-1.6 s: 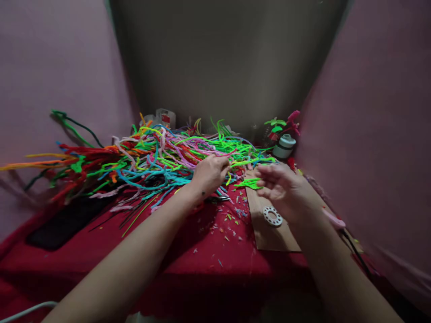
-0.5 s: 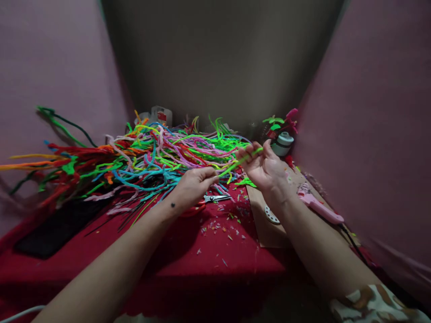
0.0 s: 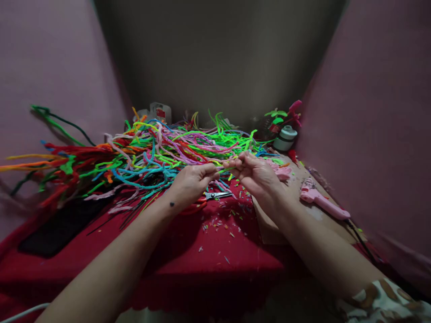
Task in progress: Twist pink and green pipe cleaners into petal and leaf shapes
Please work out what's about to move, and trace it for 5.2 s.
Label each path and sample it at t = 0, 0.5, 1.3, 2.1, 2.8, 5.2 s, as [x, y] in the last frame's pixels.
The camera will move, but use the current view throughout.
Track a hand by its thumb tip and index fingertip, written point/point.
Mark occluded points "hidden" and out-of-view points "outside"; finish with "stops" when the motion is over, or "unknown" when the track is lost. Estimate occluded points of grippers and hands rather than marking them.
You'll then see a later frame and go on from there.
neon green pipe cleaner: [232, 164] [243, 155] [264, 178] [218, 175] [250, 218] [256, 223]
scissors with yellow and red handles: [206, 196] [206, 196] [206, 196] [206, 196] [207, 196] [208, 177]
left hand: [218, 176]/[214, 184] [214, 170]/[212, 173] [218, 177]/[217, 176] [216, 175]/[217, 174] [203, 196]/[200, 198] [194, 184]/[202, 176]
right hand: [241, 152]/[245, 156] [258, 141]/[259, 143] [222, 176]/[214, 175] [220, 178]/[220, 182] [228, 177]/[227, 178] [233, 176]/[236, 180]

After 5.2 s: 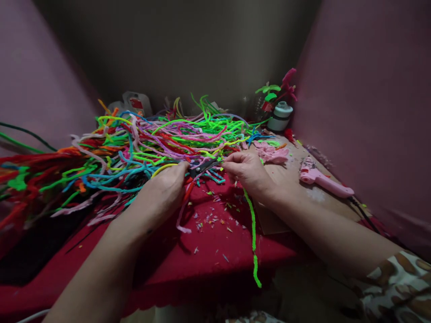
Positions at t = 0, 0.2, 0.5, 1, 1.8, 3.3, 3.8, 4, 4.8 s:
neon green pipe cleaner: [253, 217] [253, 217] [254, 214] [252, 213] [250, 213] [237, 203] [240, 217] [242, 222] [220, 172]
scissors with yellow and red handles: [195, 171] [195, 172] [194, 171] [194, 170] [200, 175] [202, 181] stops
left hand: [181, 181]/[190, 171] [181, 182]/[189, 170] [178, 183]/[187, 171] [182, 181]/[189, 169] [198, 188]/[197, 181] [230, 183]/[237, 182] unknown
right hand: [224, 167]/[227, 172] [224, 166]/[228, 171] [226, 163]/[237, 170] [227, 162]/[232, 165] [219, 167]/[224, 170] [227, 151]/[224, 149] [220, 168]/[215, 165] [214, 176]/[209, 177] [233, 147]/[230, 149]

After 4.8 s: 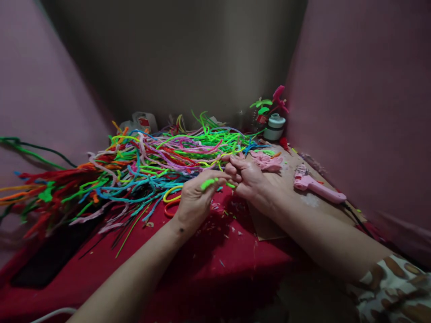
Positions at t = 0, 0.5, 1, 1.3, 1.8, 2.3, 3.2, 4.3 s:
neon green pipe cleaner: [215, 181] [212, 174] [210, 181] [205, 179] [206, 177] [202, 174] [205, 173] [203, 180]
left hand: [225, 181]/[235, 182] [213, 169]/[216, 173] [204, 166]/[205, 167] [201, 164]/[203, 164] [207, 172]/[201, 179] [203, 171]/[201, 173] [210, 174]/[199, 187] [204, 172]/[193, 181]
right hand: [228, 158]/[225, 160] [210, 177]/[210, 190] [213, 175]/[206, 186] [211, 185]/[206, 184] [212, 181]/[211, 182] [212, 183]/[213, 179] [210, 191]/[210, 183] [207, 186]/[205, 191]

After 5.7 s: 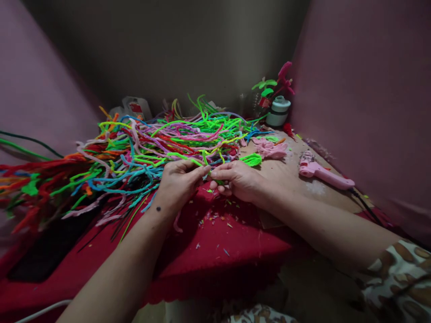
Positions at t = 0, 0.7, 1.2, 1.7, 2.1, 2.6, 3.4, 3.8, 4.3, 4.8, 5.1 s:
neon green pipe cleaner: [210, 170] [208, 186] [202, 175] [202, 168] [208, 167] [206, 165] [209, 176] [210, 178] [209, 183] [213, 191] [215, 186]
left hand: [210, 168]/[203, 183] [207, 177]/[211, 177] [206, 178]/[195, 185] [206, 171]/[207, 173] [209, 174]/[201, 180] [207, 171]/[204, 175] [203, 172]/[202, 179] [205, 173]/[202, 179] [209, 177]/[205, 183] [210, 176]/[207, 180] [211, 174]/[209, 177]
right hand: [210, 176]/[212, 178] [211, 178]/[217, 183] [213, 178]/[213, 187] [211, 173]/[216, 181] [211, 177]/[213, 185] [210, 168]/[213, 174] [210, 177]/[213, 182] [211, 181]/[211, 183] [207, 183]/[209, 187] [205, 186]/[208, 188] [206, 184]/[211, 191]

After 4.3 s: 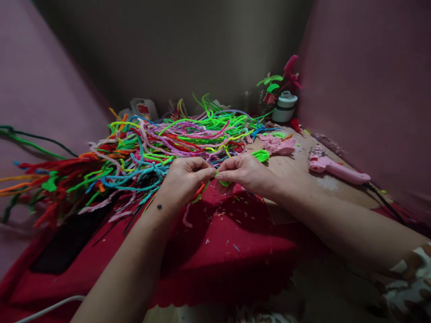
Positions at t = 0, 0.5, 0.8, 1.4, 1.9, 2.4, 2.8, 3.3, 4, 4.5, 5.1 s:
neon green pipe cleaner: [217, 178] [221, 186] [223, 181] [219, 182] [227, 158] [229, 158] [229, 158] [220, 173] [214, 171] [213, 173] [221, 160]
left hand: [217, 172]/[214, 178] [218, 170]/[215, 175] [219, 169]/[217, 172] [217, 167]/[214, 173] [229, 183]/[238, 182] [230, 185]/[236, 187] [222, 180]/[236, 180] [223, 167]/[217, 169] [222, 173]/[214, 179] [220, 176]/[214, 181] [215, 169]/[218, 157]
right hand: [215, 178]/[217, 182] [213, 181]/[216, 183] [214, 179]/[219, 186] [213, 181]/[218, 184] [224, 164]/[231, 164] [225, 170]/[234, 167] [224, 167]/[232, 165] [215, 176]/[222, 178] [221, 180]/[219, 182] [214, 174]/[219, 183] [222, 161]/[224, 165]

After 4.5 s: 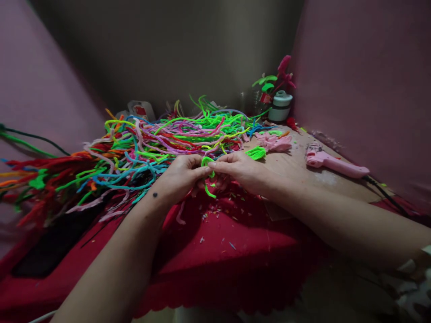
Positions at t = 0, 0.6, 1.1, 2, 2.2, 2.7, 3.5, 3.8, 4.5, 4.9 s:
neon green pipe cleaner: [208, 168] [215, 154] [218, 151] [216, 152] [216, 152] [216, 155] [217, 155] stops
left hand: [215, 171]/[209, 176] [210, 164]/[213, 152] [215, 168]/[214, 166] [213, 163]/[206, 139] [213, 166]/[207, 141] [220, 161]/[210, 154] [221, 171]/[218, 172] [222, 171]/[218, 167] [218, 174]/[222, 152] [221, 162]/[216, 165]
right hand: [209, 169]/[214, 178] [217, 157]/[219, 159] [218, 154]/[222, 158] [214, 159]/[217, 164] [214, 159]/[217, 164] [211, 161]/[216, 166] [215, 158]/[221, 169] [215, 155]/[222, 167] [218, 157]/[221, 157] [218, 156]/[222, 159]

